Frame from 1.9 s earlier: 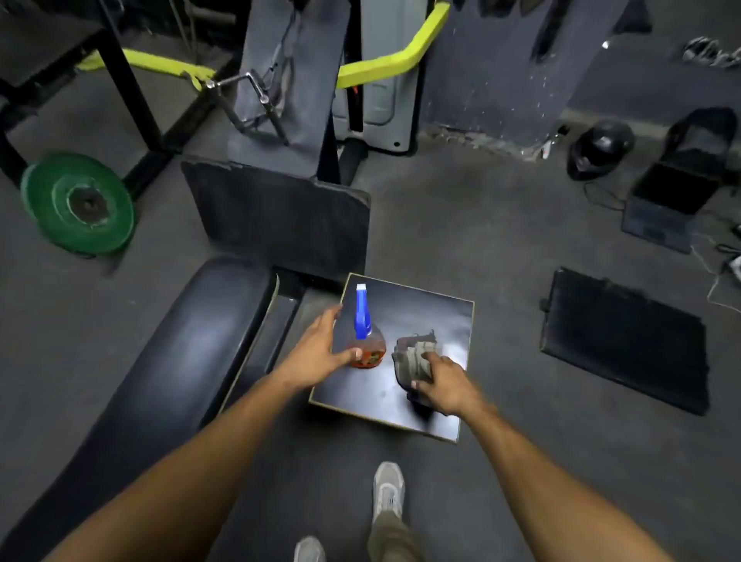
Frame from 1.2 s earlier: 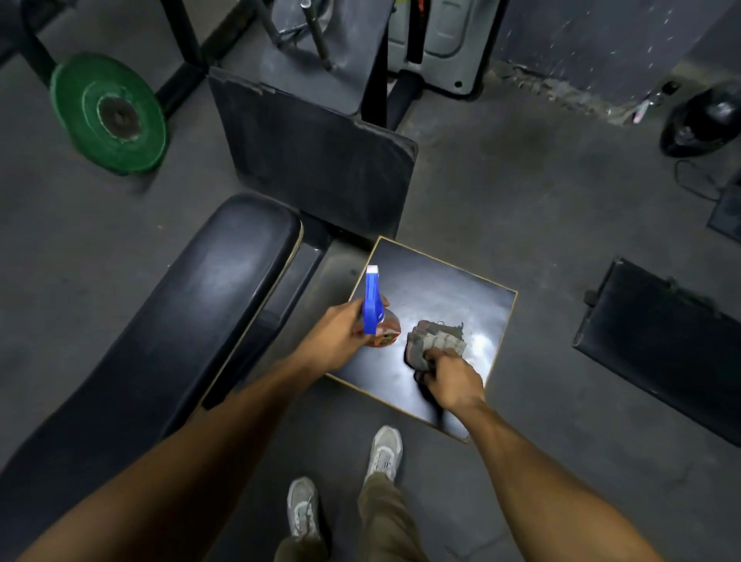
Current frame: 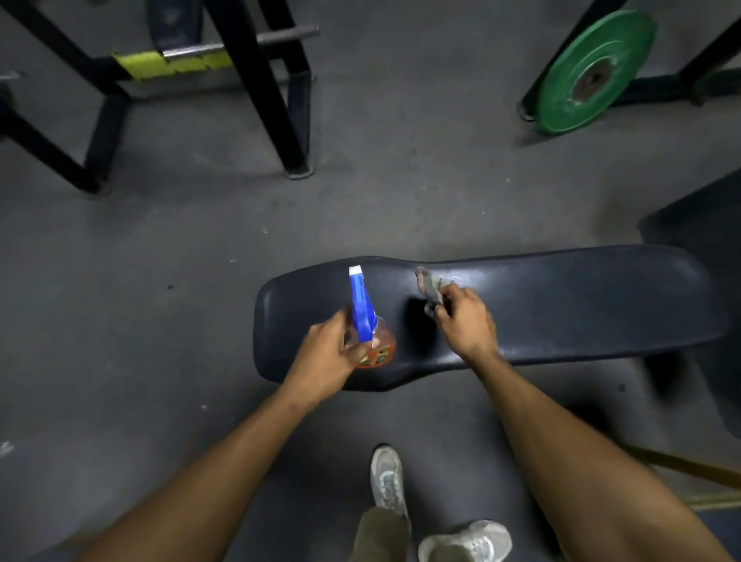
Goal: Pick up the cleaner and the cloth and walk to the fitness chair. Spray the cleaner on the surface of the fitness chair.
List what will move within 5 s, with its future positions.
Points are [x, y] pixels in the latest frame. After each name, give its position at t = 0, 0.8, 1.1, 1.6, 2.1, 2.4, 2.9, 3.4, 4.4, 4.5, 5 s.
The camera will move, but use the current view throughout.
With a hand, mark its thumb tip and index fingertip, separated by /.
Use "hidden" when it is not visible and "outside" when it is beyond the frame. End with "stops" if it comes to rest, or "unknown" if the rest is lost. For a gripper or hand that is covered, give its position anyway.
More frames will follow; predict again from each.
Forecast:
spray bottle with blue head and orange liquid: [369, 331] [437, 343] [613, 398] outside [695, 364] [692, 367] [691, 348] [662, 366] [583, 367] [583, 363] [567, 403]
grey checked cloth: [432, 291] [410, 311] stops
left hand: [372, 342]/[370, 321] [442, 356]/[439, 328] [607, 408]/[615, 366] [692, 373]/[682, 351] [597, 321]/[583, 283] [587, 346]/[577, 282] [588, 345]/[577, 281] [588, 347]/[579, 283] [518, 340]/[499, 278] [517, 344]/[498, 281] [515, 349]/[498, 285]
right hand: [435, 306]/[442, 300] [472, 349]/[478, 318] [589, 379]/[604, 327] outside [712, 318]/[705, 326] [712, 327]/[702, 348] [701, 304]/[695, 319] [682, 327]/[675, 341] [590, 333]/[590, 344] [588, 329]/[590, 340] [572, 362]/[574, 373]

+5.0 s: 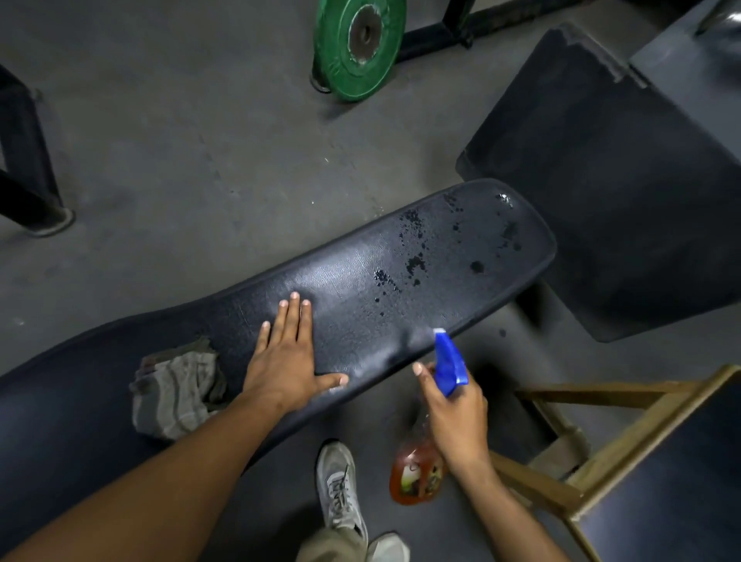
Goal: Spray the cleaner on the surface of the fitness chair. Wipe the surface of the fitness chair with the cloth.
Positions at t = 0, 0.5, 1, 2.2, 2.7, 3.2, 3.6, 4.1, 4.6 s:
spray bottle with blue head and orange liquid: [428, 429] [439, 442] [378, 438] [267, 368] [227, 330] [246, 317] [246, 318] [254, 325] [254, 325]
grey checked cloth: [177, 390] [177, 390] [177, 390] [177, 390] [177, 390] [196, 398] [192, 406] [213, 473] [388, 426]
left hand: [351, 375]/[301, 296] [352, 378]/[303, 298] [318, 391]/[278, 304] [195, 401]/[136, 341] [138, 453]/[75, 404] [173, 404]/[134, 384] [157, 414]/[136, 397] [189, 486]/[173, 441] [374, 422]/[366, 367]
right hand: [418, 365]/[427, 379] [423, 390]/[435, 403] [350, 381]/[364, 390] [168, 347]/[189, 335] [125, 313]/[139, 294] [164, 313]/[170, 266] [139, 339]/[180, 265] [239, 405]/[294, 316] [400, 414]/[371, 405]

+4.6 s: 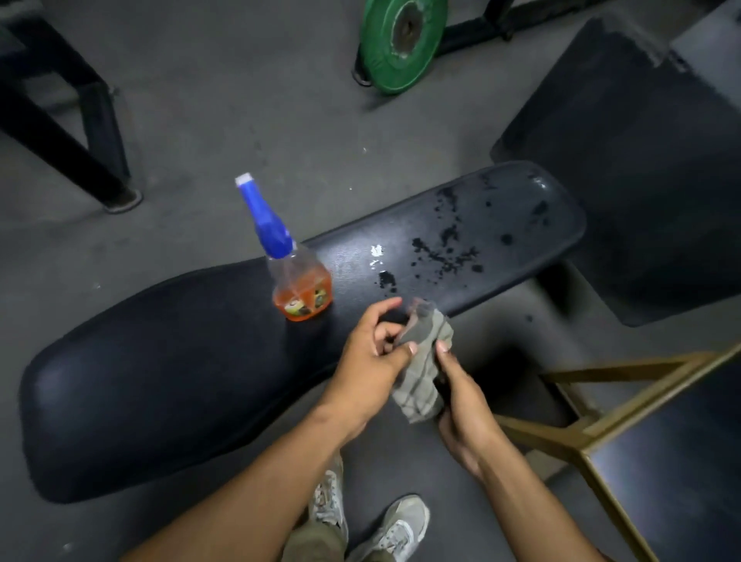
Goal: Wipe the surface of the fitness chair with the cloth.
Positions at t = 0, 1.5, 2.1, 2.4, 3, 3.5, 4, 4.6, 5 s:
grey checked cloth: [420, 359] [543, 206] [561, 220] [544, 203] [507, 173] [525, 175] [560, 242] [519, 178] [501, 200]
left hand: [409, 351]/[405, 305] [496, 226]/[475, 185] [497, 227]/[475, 189] [497, 226]/[476, 187] [496, 225]/[474, 188] [496, 224]/[474, 187] [497, 224]/[473, 188] [496, 223]/[474, 186] [463, 226]/[443, 187]
right hand: [431, 348]/[406, 342] [520, 209]/[540, 184] [546, 231]/[554, 204] [525, 223]/[532, 195] [495, 179]/[497, 156] [521, 171]/[525, 151] [566, 232]/[584, 231] [511, 166]/[511, 154] [504, 211]/[495, 189]

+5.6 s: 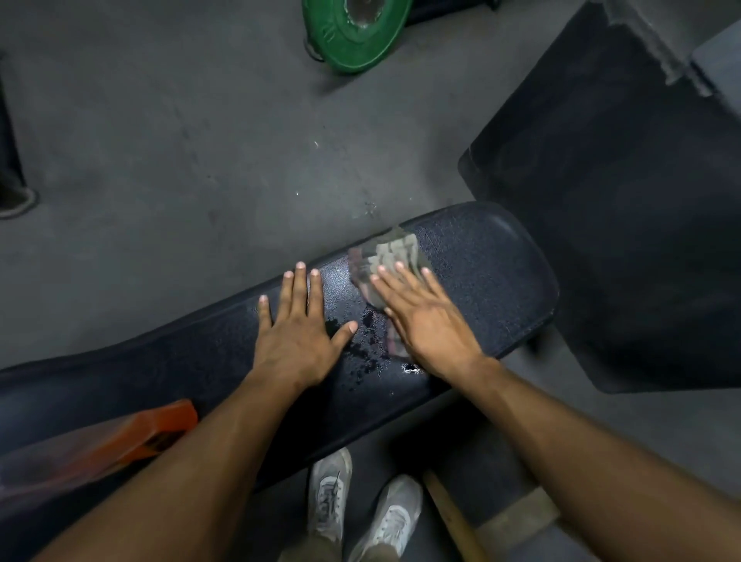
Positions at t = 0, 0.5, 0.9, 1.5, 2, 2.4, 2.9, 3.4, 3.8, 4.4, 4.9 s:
grey checked cloth: [390, 278] [375, 286] [441, 285] [443, 322] [440, 329] [356, 394] [336, 422] [296, 375] [341, 374] [355, 298] [238, 332]
left hand: [355, 316]/[312, 267] [354, 317]/[312, 267] [355, 317]/[312, 268] [328, 399]/[289, 346] [301, 439]/[260, 385] [292, 450]/[246, 395] [293, 452]/[249, 394] [262, 501]/[223, 441] [263, 501]/[224, 442] [268, 497]/[226, 439] [271, 497]/[225, 439]
right hand: [394, 306]/[379, 268] [372, 313]/[357, 275] [422, 303]/[426, 267] [419, 346]/[425, 309] [421, 355]/[425, 317] [357, 445]/[341, 402] [331, 475]/[317, 430] [286, 421]/[278, 378] [337, 412]/[328, 370] [345, 320]/[337, 284] [228, 362]/[215, 324]

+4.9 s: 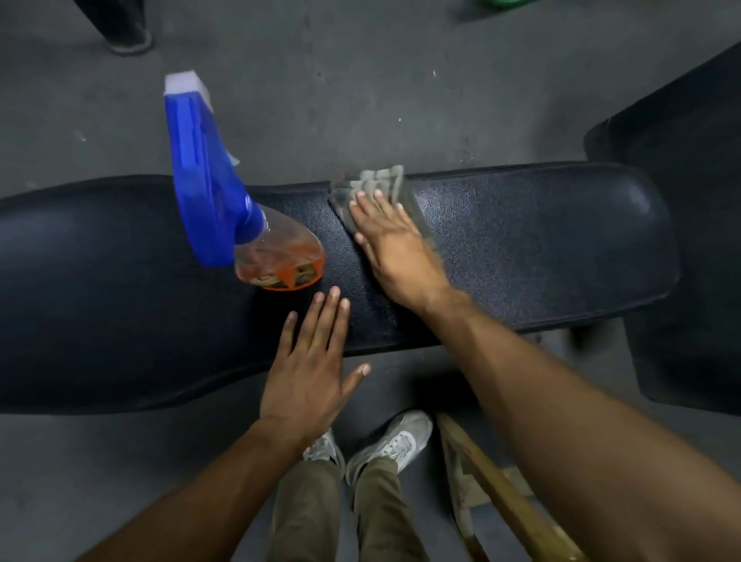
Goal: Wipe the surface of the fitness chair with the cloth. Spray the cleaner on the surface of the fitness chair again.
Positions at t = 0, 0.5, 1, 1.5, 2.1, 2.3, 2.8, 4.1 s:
grey checked cloth: [376, 209] [435, 196] [484, 195] [380, 279] [352, 338] [391, 388] [570, 298] [510, 270]
left hand: [362, 362]/[336, 301] [364, 362]/[337, 299] [366, 363]/[337, 300] [366, 366]/[336, 301] [324, 407]/[307, 335] [335, 421]/[319, 346] [428, 360]/[416, 283] [278, 417]/[250, 332]
right hand: [361, 232]/[356, 195] [410, 198]/[410, 165] [464, 201]/[467, 167] [371, 324]/[364, 287] [338, 368]/[330, 341] [409, 372]/[385, 372] [609, 278]/[567, 262] [171, 219]/[219, 148]

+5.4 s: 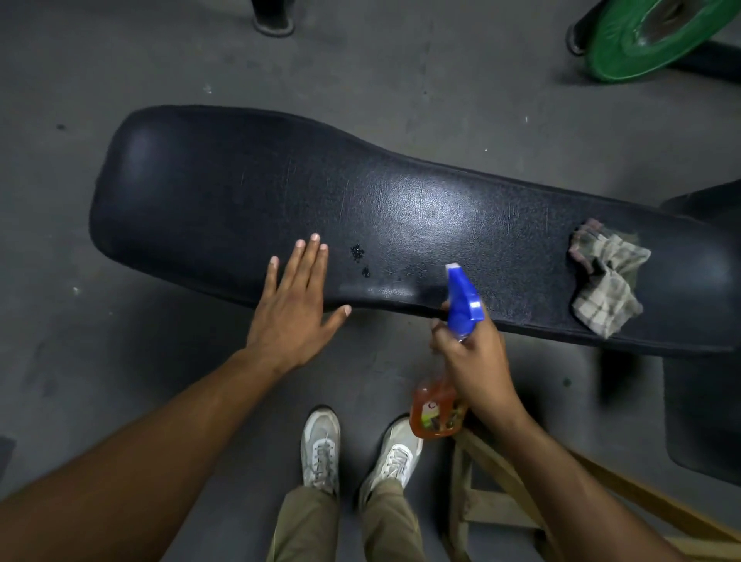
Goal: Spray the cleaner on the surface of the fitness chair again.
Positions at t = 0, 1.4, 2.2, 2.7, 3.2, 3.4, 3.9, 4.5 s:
spray bottle with blue head and orange liquid: [448, 362] [394, 307] [387, 344] [329, 365] [367, 373] [325, 341] [263, 330] [230, 299]
left hand: [346, 303]/[317, 242] [303, 296]/[256, 237] [264, 298]/[212, 243] [243, 298]/[188, 245] [245, 297]/[190, 244] [231, 293]/[184, 245] [170, 271]/[128, 230] [155, 279]/[113, 232]
right hand: [433, 322]/[445, 316] [369, 270]/[389, 267] [362, 308]/[383, 310] [292, 346]/[307, 334] [335, 347]/[353, 338] [287, 316]/[308, 310] [211, 310]/[225, 296] [181, 265]/[203, 259]

